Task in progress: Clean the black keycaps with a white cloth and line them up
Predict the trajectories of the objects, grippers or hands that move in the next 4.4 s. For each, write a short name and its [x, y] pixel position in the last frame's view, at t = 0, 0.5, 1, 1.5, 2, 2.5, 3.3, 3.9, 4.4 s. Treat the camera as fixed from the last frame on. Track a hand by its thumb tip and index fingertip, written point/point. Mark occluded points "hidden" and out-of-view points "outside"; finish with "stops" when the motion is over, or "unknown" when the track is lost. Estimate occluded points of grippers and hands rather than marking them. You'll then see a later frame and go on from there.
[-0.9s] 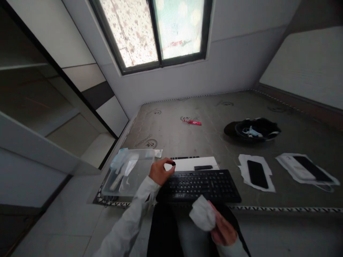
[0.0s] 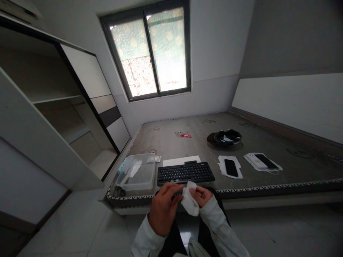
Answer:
white cloth: [186, 190] [186, 204] [183, 202] [185, 204] [183, 203] [185, 204] [186, 205] [182, 202] [177, 197]
black keycap: [184, 186] [179, 194] [182, 195] [181, 199] hidden hidden [180, 199] hidden hidden
left hand: [181, 196]/[184, 187] [178, 199]/[181, 196] [179, 201]/[181, 195] [181, 204]/[181, 196] [178, 203]/[183, 199] [178, 203]/[183, 199] [183, 202]/[178, 194] [179, 197]/[180, 193] [175, 193]/[174, 193]

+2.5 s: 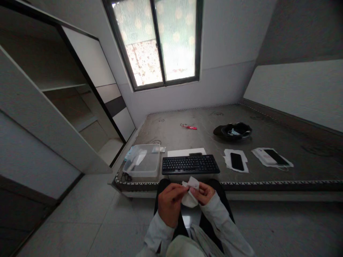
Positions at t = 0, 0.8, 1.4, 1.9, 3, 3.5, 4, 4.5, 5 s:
white cloth: [190, 193] [191, 194] [187, 190] [182, 185] [176, 195] [181, 195] [182, 194] [182, 193] [178, 193]
black keycap: hidden [185, 188] hidden hidden [164, 172] [164, 171] [164, 171] [165, 171] hidden
left hand: [184, 191]/[189, 188] [188, 191]/[183, 183] [184, 185]/[185, 183] [179, 182]/[179, 182] [163, 170]/[162, 171] stops
right hand: [191, 188]/[188, 184] [191, 190]/[187, 186] [185, 182]/[185, 180] [180, 177]/[181, 177] [175, 191]/[175, 195] [180, 191]/[179, 195] [181, 191]/[180, 195] [181, 191]/[181, 194] [177, 189]/[178, 194]

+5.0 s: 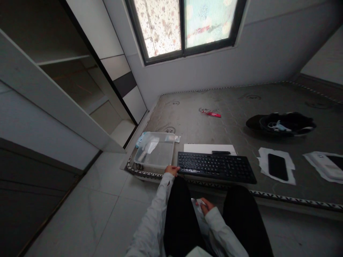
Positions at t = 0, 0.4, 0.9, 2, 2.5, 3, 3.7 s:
white cloth: [199, 206] [198, 206] [206, 205] hidden hidden [216, 180] [232, 220]
left hand: [179, 168]/[178, 169] [178, 168]/[177, 169] [179, 169]/[178, 171] [178, 149]/[177, 150] [189, 140]/[187, 140] [189, 135]/[187, 137] [227, 214]/[228, 210]

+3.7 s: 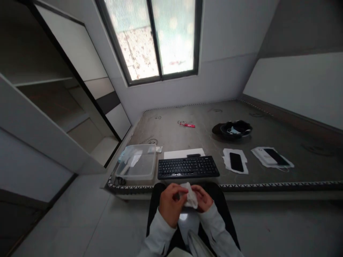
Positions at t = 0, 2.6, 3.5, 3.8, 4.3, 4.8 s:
white cloth: [189, 196] [182, 199] [182, 196] [186, 196] [188, 197] hidden
left hand: [186, 193]/[188, 191] [178, 199]/[179, 199] [174, 192]/[174, 189] [183, 200]/[182, 197] [185, 199]/[186, 194] [183, 199]/[184, 193]
right hand: [194, 191]/[189, 188] [182, 202]/[178, 194] [187, 194]/[182, 193] [188, 194]/[189, 199] [193, 193]/[187, 193] unknown

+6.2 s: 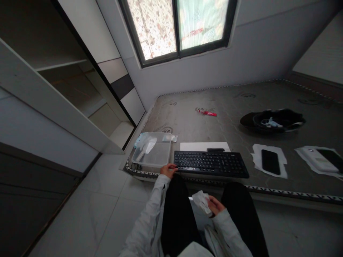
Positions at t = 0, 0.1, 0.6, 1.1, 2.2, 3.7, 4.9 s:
white cloth: [202, 202] [203, 201] [205, 200] [206, 201] [209, 203] stops
right hand: [206, 199]/[204, 198] [207, 199]/[205, 197] [210, 198]/[207, 197] [211, 199]/[208, 197] [212, 201]/[211, 200] stops

